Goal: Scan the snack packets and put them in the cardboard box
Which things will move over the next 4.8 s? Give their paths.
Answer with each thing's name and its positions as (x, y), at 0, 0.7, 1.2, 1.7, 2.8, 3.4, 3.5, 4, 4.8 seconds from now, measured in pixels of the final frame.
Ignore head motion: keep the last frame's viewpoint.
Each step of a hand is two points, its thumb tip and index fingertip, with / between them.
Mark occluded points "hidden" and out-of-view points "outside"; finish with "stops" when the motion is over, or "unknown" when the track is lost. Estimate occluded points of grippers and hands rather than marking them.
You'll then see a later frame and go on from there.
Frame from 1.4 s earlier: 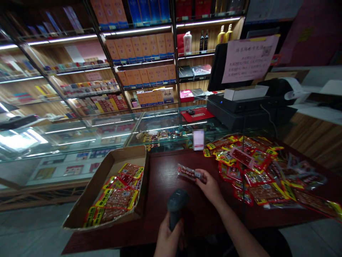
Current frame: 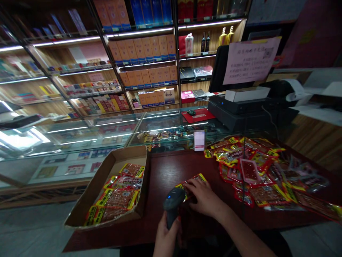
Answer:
handheld barcode scanner: hidden (178, 206) (187, 202) (182, 205) (177, 202) (177, 203) (175, 205) (179, 219) (178, 217)
yellow-ended snack packet: (193, 184) (193, 177) (193, 176) (191, 177) (134, 182) stops
small red snack packet: (250, 171) (250, 171) (250, 171) (250, 171) (259, 204) (209, 184) (195, 193) (196, 194) (202, 182)
right hand: (192, 200)/(184, 185) (203, 186)/(198, 174) (204, 184)/(198, 172) (203, 184)/(198, 173) (259, 203)/(269, 194) (218, 194)/(208, 180) (201, 200)/(193, 185) (203, 204)/(200, 194) (207, 187)/(204, 180)

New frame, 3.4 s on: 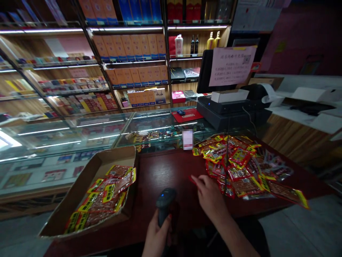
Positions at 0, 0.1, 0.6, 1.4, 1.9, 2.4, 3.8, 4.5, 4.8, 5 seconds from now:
handheld barcode scanner: (165, 203) (163, 204) (167, 218) (166, 216) (172, 219) (171, 221) (161, 208) (167, 215) (166, 215) (162, 214)
small red snack packet: (193, 181) (180, 190) (182, 193) (188, 180) (193, 179) (188, 179) (105, 186) stops
long yellow-ended snack packet: (285, 192) (285, 192) (285, 192) (285, 192) (285, 192) (285, 192) (307, 205) (187, 175) (186, 183) (183, 186)
left hand: (172, 214)/(169, 217) (171, 213)/(168, 218) (173, 232)/(168, 223) (173, 231)/(168, 221) (173, 239)/(175, 231) (174, 240)/(173, 231) (167, 218)/(165, 220) (176, 229)/(172, 229) (175, 227)/(171, 230) (171, 226)/(167, 226)
right hand: (204, 190)/(195, 178) (188, 198)/(181, 184) (190, 202)/(188, 192) (195, 185)/(192, 178) (198, 173)/(197, 168) (193, 173)/(192, 167) (306, 206)/(321, 211) (196, 182)/(196, 180) (193, 194)/(188, 187) (192, 202)/(185, 189)

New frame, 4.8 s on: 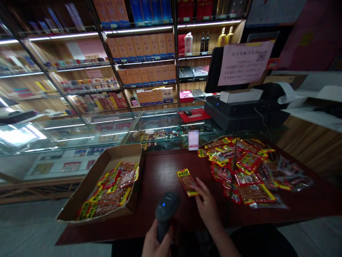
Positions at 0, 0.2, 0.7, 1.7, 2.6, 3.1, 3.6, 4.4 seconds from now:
handheld barcode scanner: (167, 212) (164, 211) (169, 213) (176, 211) (162, 200) (165, 200) (165, 199) (169, 206)
long yellow-ended snack packet: (188, 183) (186, 185) (185, 181) (188, 178) (120, 177) hidden hidden hidden
small clear snack packet: hidden hidden hidden hidden hidden hidden (206, 145) (186, 185)
left hand: (175, 225)/(172, 227) (171, 223)/(168, 223) (177, 227)/(174, 224) (181, 228)/(180, 226) (168, 206)/(167, 208) (170, 208)/(170, 207) (169, 208)/(170, 207) (176, 217)/(174, 215)
right hand: (196, 194)/(191, 187) (194, 202)/(188, 189) (197, 195)/(193, 174) (199, 180)/(199, 171) (140, 164)/(142, 154) (206, 144)/(204, 144) (209, 147)/(207, 144) (193, 188)/(192, 173)

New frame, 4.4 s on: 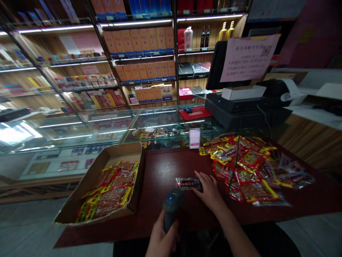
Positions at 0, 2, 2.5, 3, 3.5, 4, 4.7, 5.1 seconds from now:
handheld barcode scanner: (172, 206) hidden (169, 208) (173, 209) (172, 208) (172, 208) (165, 205) (166, 204)
small clear snack packet: (188, 183) (122, 182) (122, 182) (122, 182) (122, 182) (122, 182) hidden hidden
yellow-ended snack packet: hidden (212, 146) (184, 181) (189, 182) (188, 183) (188, 182) (114, 194) (114, 194)
right hand: (195, 186)/(194, 172) (216, 143)/(215, 147) (192, 187)/(191, 178) (200, 187)/(194, 178) (197, 188)/(194, 178) (197, 189)/(194, 175) (149, 175)/(145, 165) (232, 156)/(225, 147)

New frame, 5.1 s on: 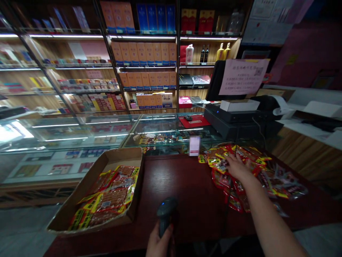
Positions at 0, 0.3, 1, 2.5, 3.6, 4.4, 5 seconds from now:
small clear snack packet: (227, 162) (228, 162) (184, 182) (142, 187) (116, 208) stops
left hand: (173, 221)/(171, 220) (173, 221)/(170, 221) (174, 222)/(170, 220) (174, 216)/(171, 220) (171, 223)/(167, 228) (177, 226)/(173, 223) (179, 222)/(175, 221)
right hand: (230, 165)/(224, 156) (230, 166)/(223, 159) (189, 184)/(186, 179) (149, 187)/(146, 179) (187, 197)/(179, 189) (192, 192)/(190, 181) (193, 193)/(191, 181)

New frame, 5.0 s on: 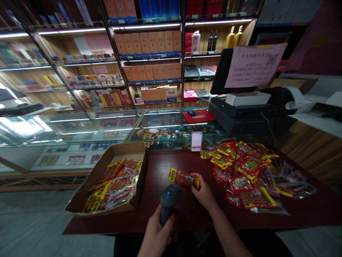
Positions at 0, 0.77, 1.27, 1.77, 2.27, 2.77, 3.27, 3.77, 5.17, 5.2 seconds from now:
handheld barcode scanner: (170, 201) (164, 202) (160, 203) (161, 203) (161, 204) (162, 205) (170, 205) (172, 207) (164, 203) (164, 203)
yellow-ended snack packet: (184, 179) (182, 174) (118, 189) (118, 189) (118, 189) (118, 189) (118, 189) (118, 189) hidden hidden
yellow-ended snack packet: hidden hidden hidden (219, 160) (187, 182) (189, 179) (189, 187) (192, 182) (97, 198) (97, 198)
left hand: (176, 213)/(173, 211) (170, 211)/(167, 216) (165, 210)/(165, 210) (165, 209)/(165, 210) (166, 209)/(166, 210) (168, 213)/(168, 213) (175, 218)/(172, 215) (175, 222)/(175, 218) (167, 213)/(168, 213) (167, 213)/(168, 213)
right hand: (193, 187)/(192, 175) (188, 181)/(188, 171) (171, 163)/(169, 155) (215, 156)/(210, 155) (187, 181)/(187, 173) (192, 177)/(193, 166) (196, 193)/(190, 175) (198, 184)/(194, 180) (209, 156)/(210, 149) (209, 156)/(210, 150)

